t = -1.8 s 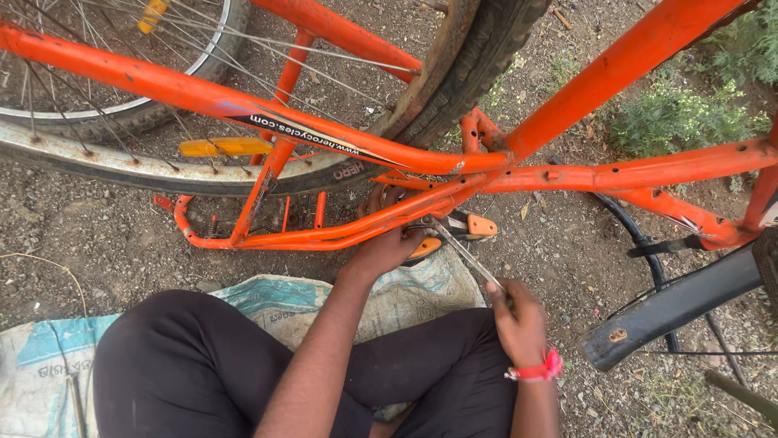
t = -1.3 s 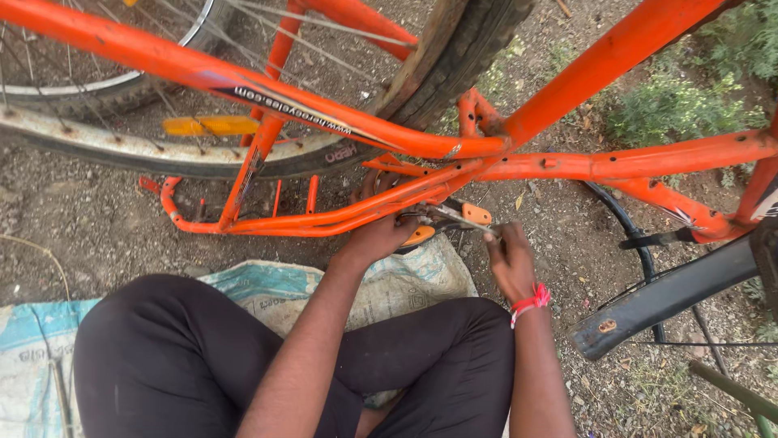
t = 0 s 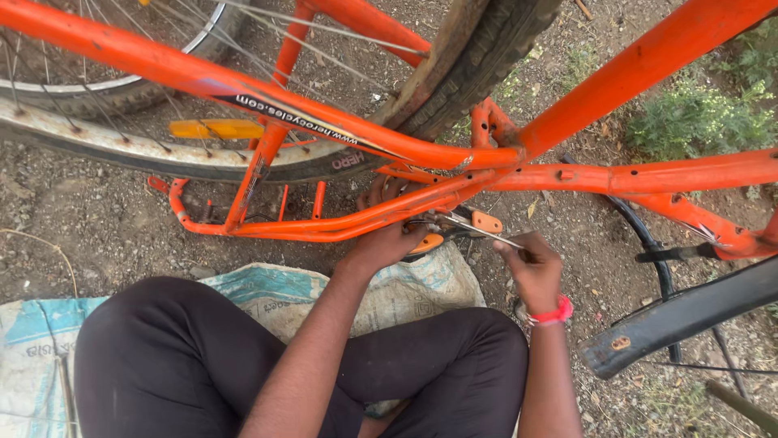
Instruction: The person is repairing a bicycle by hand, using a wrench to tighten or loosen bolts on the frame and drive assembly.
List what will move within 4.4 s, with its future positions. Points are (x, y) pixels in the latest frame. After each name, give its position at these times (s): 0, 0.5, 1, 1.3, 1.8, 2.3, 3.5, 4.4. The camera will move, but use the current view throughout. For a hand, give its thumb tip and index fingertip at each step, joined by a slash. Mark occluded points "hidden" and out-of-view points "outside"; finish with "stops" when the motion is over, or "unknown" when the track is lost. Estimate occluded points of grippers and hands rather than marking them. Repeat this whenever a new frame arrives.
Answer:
silver ring wrench: (486, 234) (502, 234) (461, 305) (474, 263) (488, 238) (494, 231) (486, 221) (480, 239)
left hand: (423, 233)/(420, 186) (423, 232)/(419, 189) (425, 231)/(415, 183) (428, 228)/(412, 179) (427, 234)/(419, 185) (428, 230)/(423, 185) (429, 233)/(424, 187) (424, 217)/(421, 184)
right hand: (498, 246)/(503, 243) (554, 243)/(553, 238) (486, 246)/(465, 239) (452, 244)/(458, 225) (453, 226)/(451, 209) (453, 228)/(450, 211) (455, 234)/(484, 230) (448, 235)/(470, 238)

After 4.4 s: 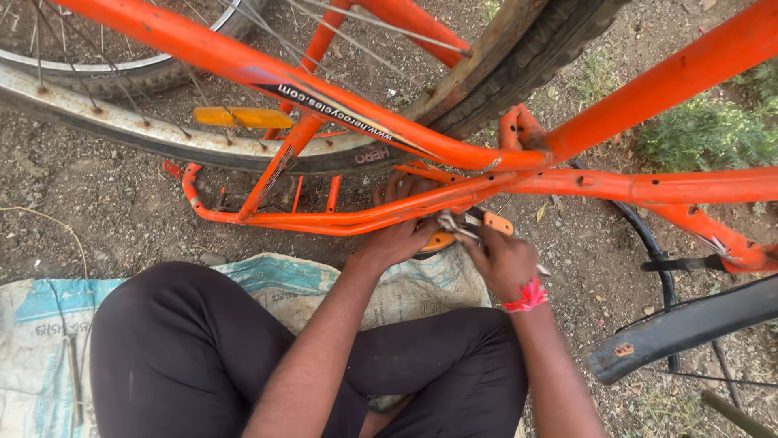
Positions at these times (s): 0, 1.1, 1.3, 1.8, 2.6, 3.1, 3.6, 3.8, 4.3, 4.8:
silver ring wrench: (491, 245) (466, 233) (468, 245) (473, 246) (487, 228) (492, 243) (437, 305) stops
right hand: (458, 238)/(479, 242) (458, 235)/(454, 227) (449, 240)/(457, 239) (454, 246)/(459, 240) (503, 230)/(503, 222) (503, 250)/(522, 245) (445, 237)/(452, 234) (437, 218)/(447, 216) (454, 211)/(449, 211) (440, 214)/(448, 210)

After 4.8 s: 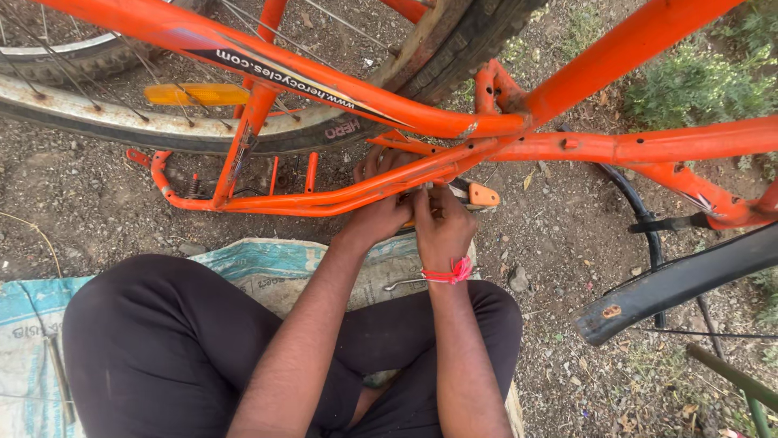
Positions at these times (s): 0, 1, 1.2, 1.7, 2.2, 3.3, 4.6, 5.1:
silver ring wrench: (425, 280) (425, 280) (425, 280) (428, 282) (433, 265) (492, 195) (451, 230) (472, 223)
left hand: (419, 195)/(419, 160) (420, 196)/(418, 159) (421, 196)/(417, 158) (424, 195)/(417, 160) (423, 194)/(413, 158) (421, 195)/(414, 156) (416, 210)/(403, 170) (422, 203)/(419, 173)
right hand: (421, 189)/(430, 184) (426, 192)/(432, 191) (428, 191)/(432, 189) (432, 283)/(429, 275) (427, 270)/(421, 259) (474, 200)/(456, 179) (443, 226)/(443, 213) (445, 211)/(449, 220)

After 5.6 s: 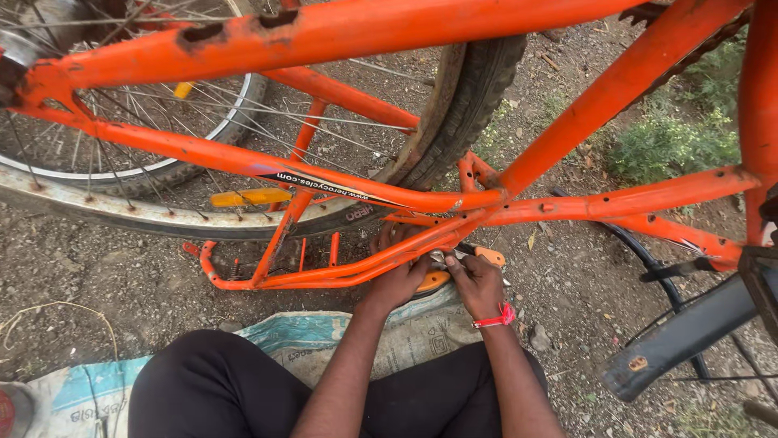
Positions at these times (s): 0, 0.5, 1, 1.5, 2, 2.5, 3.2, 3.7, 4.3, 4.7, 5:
silver ring wrench: (472, 270) (488, 282) (505, 245) (474, 232) (486, 243) (470, 275) (484, 257) (473, 235) hidden hidden hidden
left hand: (428, 256)/(423, 229) (427, 255)/(422, 228) (432, 251)/(425, 224) (430, 248)/(424, 220) (430, 249)/(424, 221) (425, 246)/(423, 223) (427, 243)/(422, 222) stops
right hand: (449, 259)/(465, 276) (451, 272)/(479, 284) (479, 262)/(472, 247) (452, 244)/(460, 246) (473, 251)/(512, 235) (458, 271)/(474, 289) (503, 263)/(484, 247) (473, 227)/(481, 223) (461, 243)/(467, 237) (458, 237)/(464, 234) (461, 234)/(467, 233)

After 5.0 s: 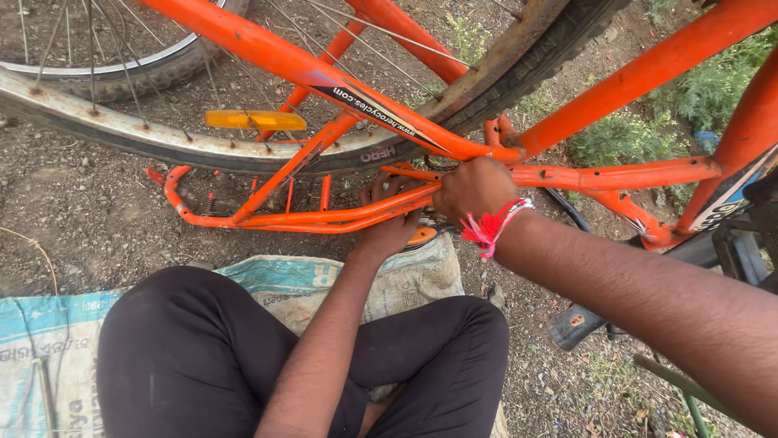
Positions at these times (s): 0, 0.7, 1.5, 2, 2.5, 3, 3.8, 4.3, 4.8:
silver ring wrench: hidden (471, 204) (469, 234) (455, 240) (456, 246) (456, 240) (453, 239) (454, 243) (457, 253)
left hand: (419, 208)/(417, 185) (418, 206)/(418, 181) (411, 223)/(410, 196) (417, 222)/(417, 194) stops
right hand: (461, 203)/(466, 203) (479, 201)/(485, 183) (477, 239)/(497, 239) (450, 245)/(462, 249) (449, 243)/(463, 257) (448, 238)/(465, 254) (447, 239)/(460, 250) (446, 243)/(458, 253) (444, 254)/(466, 264)

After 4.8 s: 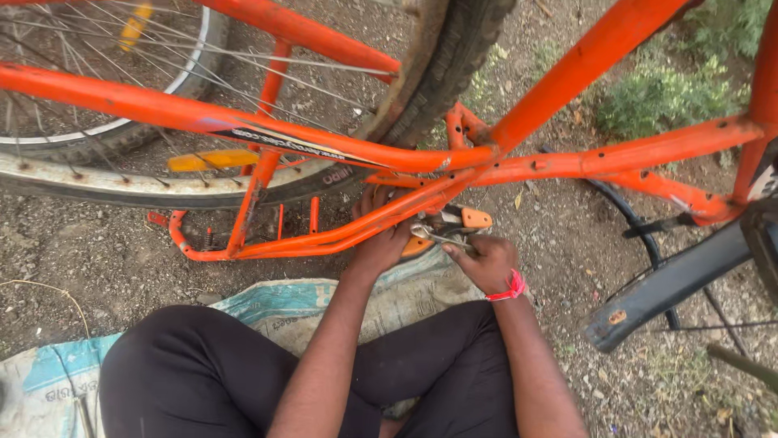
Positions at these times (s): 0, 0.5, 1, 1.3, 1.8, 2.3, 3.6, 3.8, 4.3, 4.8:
silver ring wrench: (459, 245) (479, 238) (465, 212) (464, 209) (462, 205) hidden (468, 199) (463, 197) (472, 214) (460, 222)
right hand: (444, 248)/(472, 255) (491, 249)/(487, 234) (489, 211)/(473, 203) (455, 212)/(455, 208) (487, 193)/(483, 193) (476, 194)/(473, 188) (477, 197)/(503, 184) (475, 200)/(509, 178) (488, 219)/(512, 216) (467, 225)/(476, 221)

